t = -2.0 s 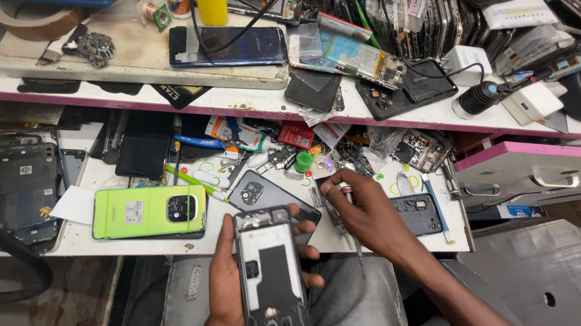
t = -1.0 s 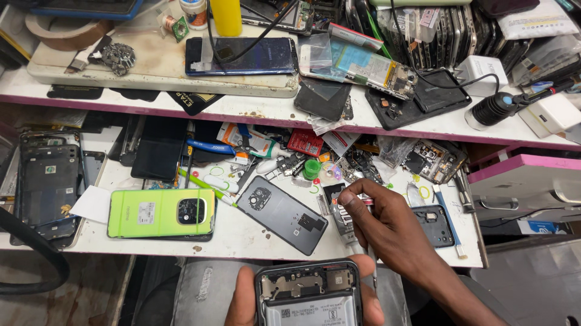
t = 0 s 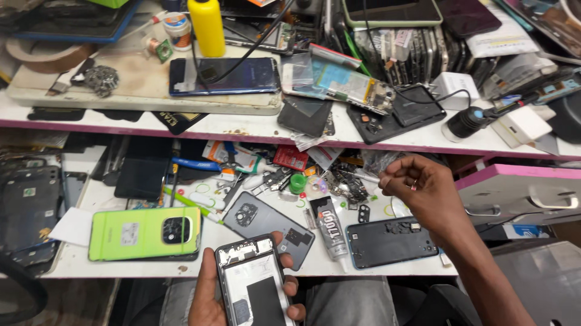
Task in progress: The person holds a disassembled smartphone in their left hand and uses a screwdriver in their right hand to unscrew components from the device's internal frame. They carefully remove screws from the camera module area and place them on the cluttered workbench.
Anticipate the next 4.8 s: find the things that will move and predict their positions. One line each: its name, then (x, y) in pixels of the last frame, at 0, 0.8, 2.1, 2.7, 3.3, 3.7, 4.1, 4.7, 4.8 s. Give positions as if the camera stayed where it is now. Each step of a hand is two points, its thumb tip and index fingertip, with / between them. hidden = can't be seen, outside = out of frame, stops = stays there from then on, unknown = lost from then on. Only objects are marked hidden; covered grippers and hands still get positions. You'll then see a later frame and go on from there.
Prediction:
disassembled smartphone: (255, 290) (266, 287) (271, 282) (272, 272) (287, 278) (337, 305) (298, 292) (294, 285) (289, 284)
thin metal pry blade: (310, 218) (310, 218) hidden hidden hidden hidden hidden hidden (350, 213)
black inner cover plate with camera cutouts: (265, 303) (275, 302) (280, 297) hidden hidden hidden hidden hidden hidden
left hand: (206, 250)/(278, 232) (225, 250)/(288, 236) (237, 249)/(287, 235) (253, 240)/(265, 244) (218, 241)/(270, 241) (281, 267)/(341, 272) (249, 260)/(323, 251) (299, 278)/(309, 271) (291, 276)/(304, 263)
right hand: (384, 182)/(387, 176) (377, 187)/(380, 178) (319, 219)/(325, 214) (286, 316)/(290, 295) (318, 281)/(314, 280) outside/(314, 296) (313, 293)/(323, 292) (339, 227)/(334, 217) (345, 227)/(336, 201)

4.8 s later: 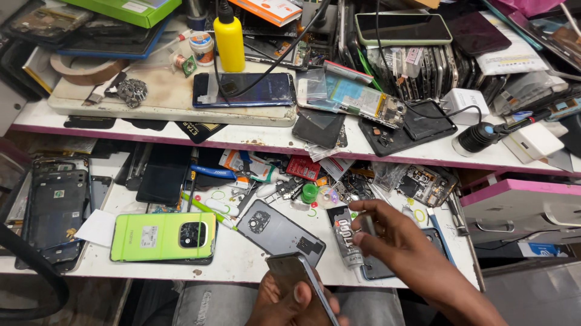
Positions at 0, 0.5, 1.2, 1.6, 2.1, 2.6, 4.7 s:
disassembled smartphone: (302, 290) (303, 299) (294, 303) (293, 305) (294, 309) (304, 313) outside
thin metal pry blade: (361, 223) (340, 277) (338, 276) (343, 282) (339, 282) (340, 297) (352, 318)
left hand: (304, 281)/(316, 270) (314, 302)/(326, 296) (328, 297)/(325, 297) (330, 301)/(329, 290) (338, 311)/(327, 287) (338, 324)/(327, 292) outside/(323, 310)
right hand: (357, 236)/(348, 211) (350, 287)/(354, 260) (346, 283)/(354, 266) (351, 285)/(363, 274) (345, 292)/(363, 278) (358, 320)/(354, 304) outside

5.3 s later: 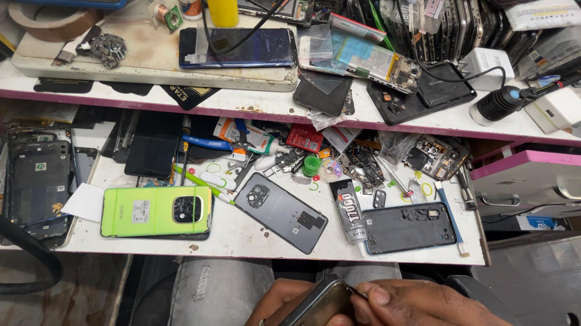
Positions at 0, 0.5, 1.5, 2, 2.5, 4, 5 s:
disassembled smartphone: (318, 305) (336, 311) (289, 304) (274, 312) (287, 312) (242, 270) (310, 287)
thin metal pry blade: (356, 292) (359, 311) (394, 263) (377, 237) (376, 236) hidden (358, 259)
black inner cover plate with camera cutouts: hidden hidden hidden (273, 304) (287, 306) (229, 252) (306, 280)
left hand: outside/(324, 293) outside/(324, 292) (268, 305)/(319, 284) (233, 240)/(312, 280) (247, 241)/(332, 286) (146, 217)/(254, 182) (229, 244)/(327, 222)
right hand: (376, 313)/(376, 311) (383, 307)/(376, 318) (399, 263)/(399, 243) (386, 245)/(384, 225) (383, 247)/(383, 221) (311, 283)/(312, 301) (372, 264)/(379, 251)

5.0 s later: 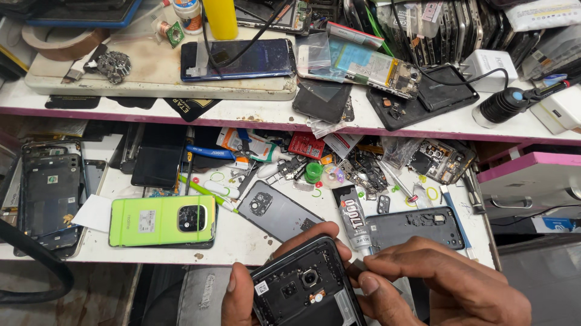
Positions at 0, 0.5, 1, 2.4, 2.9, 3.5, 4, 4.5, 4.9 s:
disassembled smartphone: (309, 297) (305, 295) (302, 294) (310, 294) (313, 291) (289, 288) (216, 283) (214, 288) (208, 292)
thin metal pry blade: (356, 269) (350, 263) (346, 267) (339, 250) hidden hidden hidden hidden hidden
black inner cover plate with camera cutouts: (304, 290) (302, 288) (297, 283) (310, 279) (316, 295) (370, 211) (345, 211) (269, 198) (280, 202)
left hand: (228, 255)/(326, 231) (227, 259)/(322, 231) (227, 244)/(329, 231) (260, 250)/(319, 225) (253, 244)/(320, 230) (233, 235)/(302, 218) (147, 242)/(215, 215) (153, 249)/(219, 222) (143, 251)/(209, 223)
right hand: (370, 274)/(377, 260) (360, 273)/(361, 255) (361, 264)/(351, 256) (348, 255)/(341, 243) (344, 272)/(343, 255) (394, 185)/(388, 188) (355, 190)/(355, 194) (267, 218)/(260, 205) (281, 204)/(298, 192)

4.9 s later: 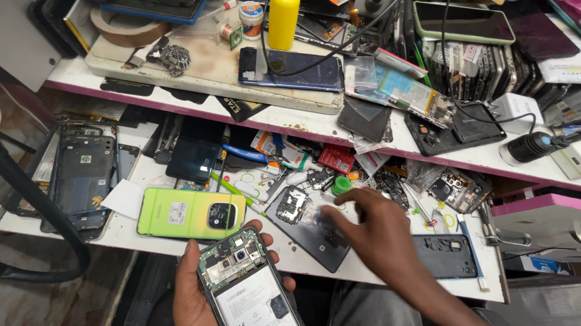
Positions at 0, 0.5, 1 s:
disassembled smartphone: (247, 290) (288, 275) (314, 261)
left hand: (188, 242)/(252, 222) (214, 221)/(288, 198) (240, 231)/(327, 205)
right hand: (326, 212)/(340, 203) (347, 322)/(348, 310) (370, 288)/(361, 290)

